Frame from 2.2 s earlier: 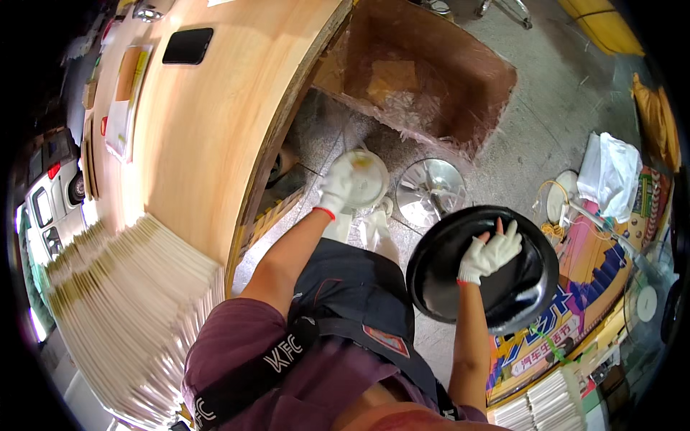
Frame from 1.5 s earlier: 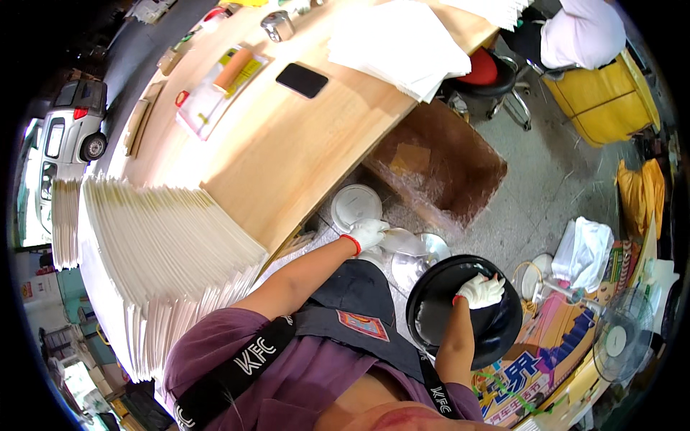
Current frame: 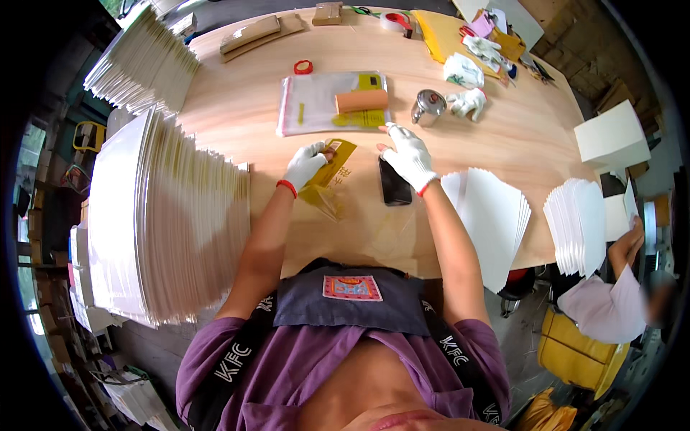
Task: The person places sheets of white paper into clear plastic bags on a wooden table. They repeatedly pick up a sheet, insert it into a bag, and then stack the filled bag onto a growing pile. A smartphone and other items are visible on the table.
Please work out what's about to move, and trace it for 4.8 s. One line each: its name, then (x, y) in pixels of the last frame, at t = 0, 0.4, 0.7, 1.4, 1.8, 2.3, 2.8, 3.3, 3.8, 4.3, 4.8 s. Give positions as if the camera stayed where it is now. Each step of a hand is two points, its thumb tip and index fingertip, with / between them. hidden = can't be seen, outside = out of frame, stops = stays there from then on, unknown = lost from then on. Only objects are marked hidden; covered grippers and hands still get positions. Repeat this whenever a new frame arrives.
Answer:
clear plastic bag with yellow print and red writing: (343, 196) (342, 173) (367, 157) (350, 158) (330, 153) (322, 155) (325, 171) (342, 187) (371, 163) (426, 144) (407, 152)
orange-brown block: (361, 101) (355, 104) (358, 87) (404, 86) stops
left hand: (327, 154)/(327, 148) (331, 150)/(335, 142) (355, 159)/(361, 151) (421, 185)/(420, 181) (317, 98)/(319, 90) (361, 168)/(355, 150) (359, 202)/(358, 186) (362, 214)/(363, 209) (340, 144)/(331, 130) (361, 136)/(356, 113) (343, 125)/(339, 112)
right hand: (382, 147)/(386, 129) (364, 109)/(357, 93) (372, 97)/(370, 79) (323, 170)/(310, 182) (423, 124)/(380, 141) (382, 182)/(380, 184) (370, 197)/(366, 197) (384, 165)/(385, 182) (400, 164)/(394, 168) (441, 155)/(435, 151) (431, 149)/(425, 147)

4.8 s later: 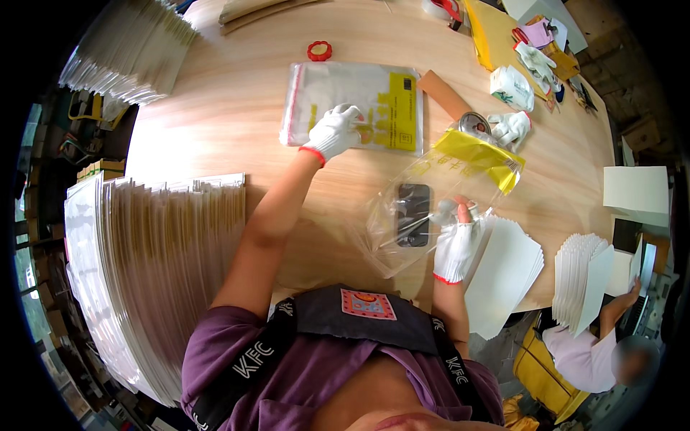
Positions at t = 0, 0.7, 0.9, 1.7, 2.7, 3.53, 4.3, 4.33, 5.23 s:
clear plastic bag with yellow print and red writing: (437, 199) (361, 122) (357, 107) (357, 106) (309, 132) (331, 209) (336, 218) (336, 218) (349, 226)
stack of clear plastic bags with yellow print: (354, 106) (354, 106) (354, 106) (357, 105) (309, 126) (331, 208) (338, 216) (337, 216) (345, 220)
black smartphone: (413, 214) (413, 214) (413, 214) (413, 214) (438, 217) stops
left hand: (363, 137)/(361, 118) (306, 100)/(309, 100) (299, 100)/(304, 100) (309, 108)/(305, 102) (303, 213)/(307, 195) (306, 289)/(304, 269) (321, 267)/(324, 258) (321, 268)/(324, 259) (318, 257)/(318, 252)
right hand: (466, 206)/(458, 196) (418, 124)/(424, 111) (404, 135)/(419, 119) (410, 125)/(427, 113) (411, 199)/(385, 192) (364, 252)/(363, 244) (388, 266)/(397, 265) (389, 268)/(397, 267) (433, 308)/(442, 304)

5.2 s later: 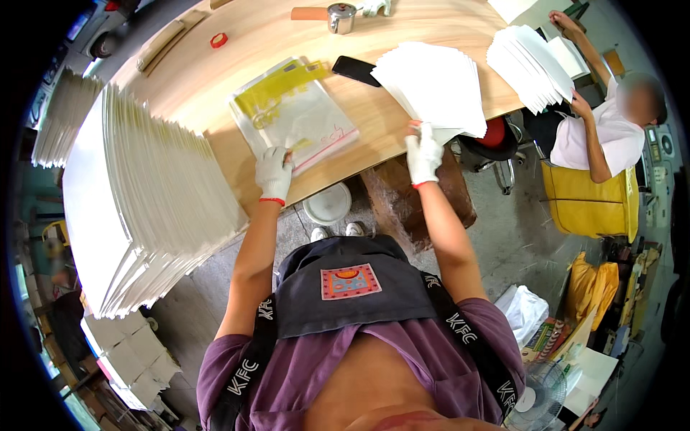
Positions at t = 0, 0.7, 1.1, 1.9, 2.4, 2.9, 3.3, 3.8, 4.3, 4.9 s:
clear plastic bag with yellow print and red writing: (295, 114) (293, 113) (294, 111) (289, 108) (290, 116) (313, 137) (300, 127) (302, 129) (302, 135) (298, 136)
white paper sheet: (440, 92) (446, 107) (443, 106) (363, 181) (354, 179) (341, 174) (307, 137) (307, 138) (307, 144) (305, 145)
left hand: (288, 156)/(287, 154) (285, 159)/(284, 155) (287, 156)/(287, 153) (285, 156)/(287, 151) (289, 164)/(285, 152) (317, 188)/(333, 180) (323, 201)/(331, 198) (301, 209)/(307, 204) (288, 216)/(288, 213) (295, 213)/(296, 210)
right hand: (409, 133)/(412, 124) (432, 164)/(441, 158) (465, 138)/(462, 136) (416, 198)/(412, 195) (401, 200)/(398, 199) (386, 195)/(381, 194) (356, 187)/(344, 184) (311, 208)/(313, 201) (466, 190)/(466, 189) (386, 186)/(387, 186)

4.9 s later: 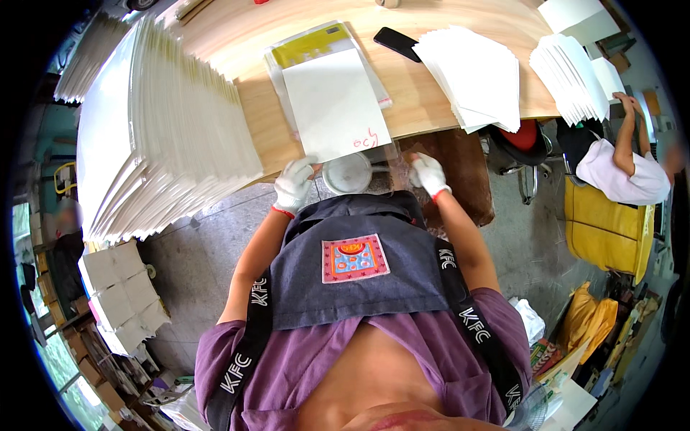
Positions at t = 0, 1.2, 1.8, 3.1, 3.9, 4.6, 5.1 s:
clear plastic bag with yellow print and red writing: (330, 97) (332, 112) (300, 76) (107, 129) stops
white paper sheet: (335, 106) (332, 114) (300, 76) (107, 129) stops
white paper sheet: hidden hidden hidden (485, 82) (474, 104) (391, 153) (381, 136)
left hand: (313, 172)/(315, 168) (302, 171)/(303, 162) (259, 210)/(251, 174) (262, 215)/(265, 208) (323, 138)/(321, 124) (305, 120)/(309, 110) (310, 112)/(313, 94)
right hand: (411, 162)/(411, 164) (351, 185)/(347, 168) (367, 121)/(362, 128) (472, 114)/(463, 115) (477, 144)/(461, 145) (443, 181)/(435, 174) (420, 173)/(416, 170)

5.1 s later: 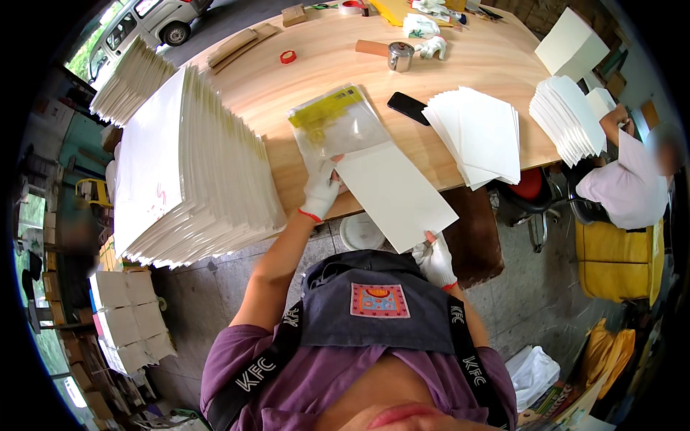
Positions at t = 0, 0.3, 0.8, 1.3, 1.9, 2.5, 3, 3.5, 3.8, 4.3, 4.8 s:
white paper sheet: (395, 196) (390, 195) (358, 161) (355, 161) (353, 164) (347, 181) (301, 147) (153, 163) (155, 157) stops
clear plastic bag with yellow print: (343, 133) (347, 144) (352, 151) (350, 152) (348, 154) (347, 179) (301, 147) (153, 163) (155, 157) stops
white paper sheet: hidden hidden hidden hidden hidden hidden hidden hidden hidden (483, 134) (475, 154)
left hand: (331, 173)/(334, 156) (349, 175)/(361, 166) (367, 224)/(372, 219) (333, 225)/(340, 221) (327, 231)/(331, 221) (321, 231)/(318, 229) (263, 247)/(250, 215) (138, 221)/(133, 203) (178, 237)/(159, 207) (282, 264)/(284, 244) (343, 189)/(347, 176)
right hand: (430, 229)/(426, 227) (432, 233)/(425, 231) (394, 204)/(382, 200) (348, 224)/(349, 220) (447, 264)/(449, 264) (401, 204)/(404, 211) (372, 179)/(367, 183) (200, 154)/(216, 170) (340, 167)/(344, 177) (469, 164)/(473, 160) (485, 211)/(484, 218)

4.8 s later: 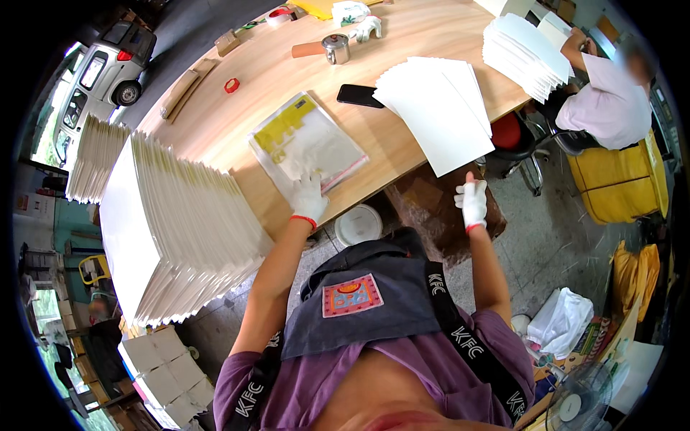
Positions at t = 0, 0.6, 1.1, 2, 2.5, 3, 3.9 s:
white paper sheet: (440, 121) (413, 147) (371, 186) (361, 195) (321, 162) (324, 162) (321, 172)
clear plastic bag with yellow print: (307, 147) (302, 142) (297, 141) (311, 156) (313, 157) (314, 156) (315, 163)
left hand: (320, 195)/(319, 181) (300, 186)/(301, 175) (293, 177)/(295, 170) (343, 184)/(343, 171) (348, 223)/(354, 220) (321, 231)/(328, 227) (320, 236)/(320, 233)
right hand: (467, 175)/(468, 181) (463, 164)/(457, 159) (425, 207)/(421, 205) (408, 221)/(403, 219) (360, 212)/(350, 212) (328, 228)/(330, 225) (374, 208)/(370, 197)

